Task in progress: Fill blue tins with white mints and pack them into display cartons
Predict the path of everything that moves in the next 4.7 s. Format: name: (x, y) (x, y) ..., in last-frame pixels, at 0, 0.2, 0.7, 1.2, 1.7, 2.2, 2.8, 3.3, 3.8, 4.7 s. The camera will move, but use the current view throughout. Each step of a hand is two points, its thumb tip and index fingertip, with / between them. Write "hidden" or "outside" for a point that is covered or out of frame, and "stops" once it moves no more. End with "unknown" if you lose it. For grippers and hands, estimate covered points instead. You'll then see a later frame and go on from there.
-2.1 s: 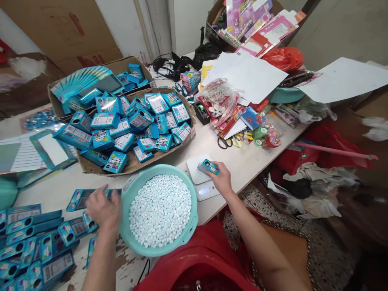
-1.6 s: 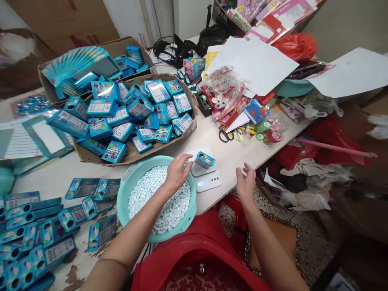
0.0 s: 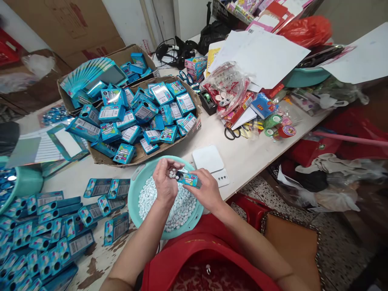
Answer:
blue mint box: (189, 179) (188, 179) (197, 174) (188, 182) (195, 176) (212, 157) stops
left hand: (165, 158)/(173, 163) (167, 157)/(173, 160) (176, 188)/(177, 188) (177, 181)/(181, 177) (173, 177)/(174, 174) (177, 186)/(178, 181) (178, 184)/(178, 180) (180, 182)/(181, 179) (177, 187)/(176, 185) (199, 156)/(204, 156)
right hand: (185, 184)/(187, 174) (184, 183)/(187, 174) (195, 179)/(199, 170) (185, 186)/(187, 177) (193, 180)/(197, 170) (213, 159)/(219, 151) (242, 175)/(245, 172) (240, 178)/(242, 175) (237, 177)/(238, 174) (234, 177)/(236, 175)

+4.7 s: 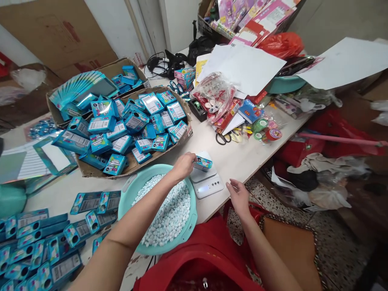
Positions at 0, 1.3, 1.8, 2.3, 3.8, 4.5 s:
blue mint box: (203, 163) (203, 163) (204, 163) (137, 167) (83, 206) (83, 206)
blue mint box: hidden hidden hidden hidden (139, 167) (212, 180)
left hand: (191, 163)/(196, 163) (176, 169)/(177, 168) (197, 163)/(199, 153) (137, 176)/(125, 168) (127, 172)/(127, 169) (153, 206)/(145, 198)
right hand: (228, 183)/(229, 180) (234, 188)/(236, 186) (233, 189)/(234, 187) unknown

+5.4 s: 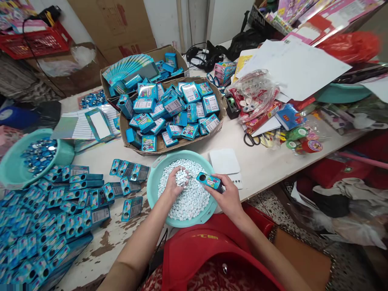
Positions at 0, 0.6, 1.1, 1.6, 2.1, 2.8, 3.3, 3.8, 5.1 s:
blue mint box: (209, 181) (199, 187) (199, 186) (197, 182) (194, 184) (194, 181) (197, 180) (200, 181) (193, 189)
left hand: (182, 167)/(183, 169) (184, 163)/(183, 164) (183, 160)/(183, 165) (181, 160)/(183, 165) (178, 158)/(181, 167) (178, 161)/(182, 162) (178, 164)/(183, 161) (190, 177)/(191, 164) (175, 167)/(174, 171)
right hand: (207, 185)/(211, 177) (195, 190)/(195, 181) (194, 190)/(195, 180) (194, 187)/(195, 177) (192, 187)/(192, 178) (192, 185)/(193, 176) (192, 184)/(195, 174) (199, 185)/(202, 175) (190, 192)/(191, 184)

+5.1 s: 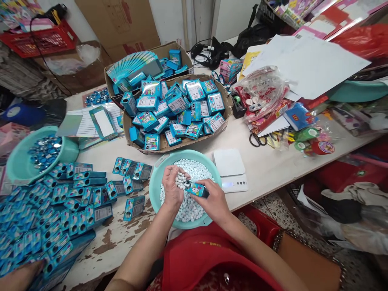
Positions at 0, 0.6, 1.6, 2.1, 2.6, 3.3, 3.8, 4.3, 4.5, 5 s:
blue mint box: (196, 190) (198, 187) (202, 186) (197, 184) (237, 157) stops
blue mint box: (194, 130) (194, 130) (194, 130) (194, 130) (195, 128) (207, 185) (214, 196) (203, 192) (199, 191) (200, 188)
left hand: (178, 167)/(177, 171) (180, 160)/(178, 166) (179, 157)/(178, 167) (173, 159)/(174, 170) (192, 133)/(186, 130) (196, 167)/(197, 166) (200, 177)/(196, 176) (182, 172)/(182, 174) (182, 169)/(183, 172) (182, 162)/(183, 171)
right hand: (193, 193)/(195, 184) (195, 189)/(197, 181) (199, 189)/(201, 179) (197, 189)/(200, 179) (234, 159)/(240, 155) (208, 189)/(209, 175) (208, 202)/(212, 191) (199, 194)/(200, 186) (194, 193)/(195, 185) (194, 191)/(197, 181)

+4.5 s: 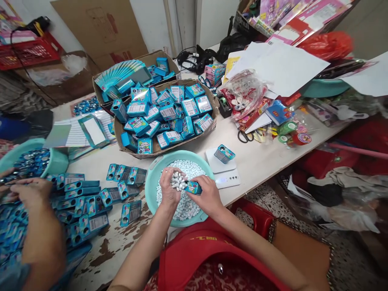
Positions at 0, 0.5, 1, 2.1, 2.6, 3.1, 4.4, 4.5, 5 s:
blue mint box: (193, 188) (193, 185) (192, 185) (200, 181) (199, 179) (191, 183) (192, 184) (192, 183) (247, 171)
left hand: (175, 168)/(176, 172) (174, 162)/(177, 170) (174, 158)/(179, 167) (191, 163)/(192, 164) (181, 174)/(180, 181) (172, 165)/(172, 168) (179, 160)/(180, 165) (180, 160)/(180, 165) (185, 177)/(185, 178)
right hand: (189, 191)/(190, 183) (189, 189)/(190, 180) (188, 187)/(189, 178) (197, 186)/(201, 176) (194, 184)/(199, 174) (186, 188)/(188, 179) (189, 187)/(190, 178) (188, 187)/(190, 178) (246, 173)/(253, 166)

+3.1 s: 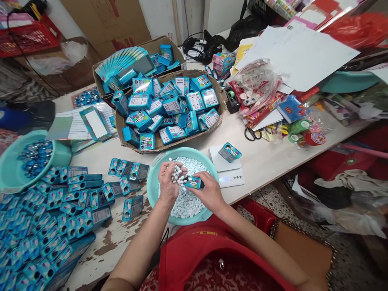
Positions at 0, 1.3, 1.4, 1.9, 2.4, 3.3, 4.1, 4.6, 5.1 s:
blue mint box: (230, 153) (230, 153) (230, 153) (230, 153) (230, 153) (206, 178) (228, 153) stops
blue mint box: (194, 183) (195, 183) (194, 183) (252, 173) (259, 159) stops
left hand: (175, 164)/(175, 167) (182, 159)/(183, 164) (183, 159)/(183, 164) (188, 175)/(187, 176) (187, 173)/(188, 174) (187, 162)/(194, 165) (192, 136)/(188, 129) (199, 124)/(190, 112) (194, 178)/(194, 177)
right hand: (189, 188)/(191, 179) (191, 187)/(193, 178) (191, 187)/(193, 177) (253, 175)/(261, 168) (246, 159)/(271, 152) (205, 184)/(207, 174) (227, 156)/(232, 152) (257, 182)/(260, 179) (253, 187)/(254, 186)

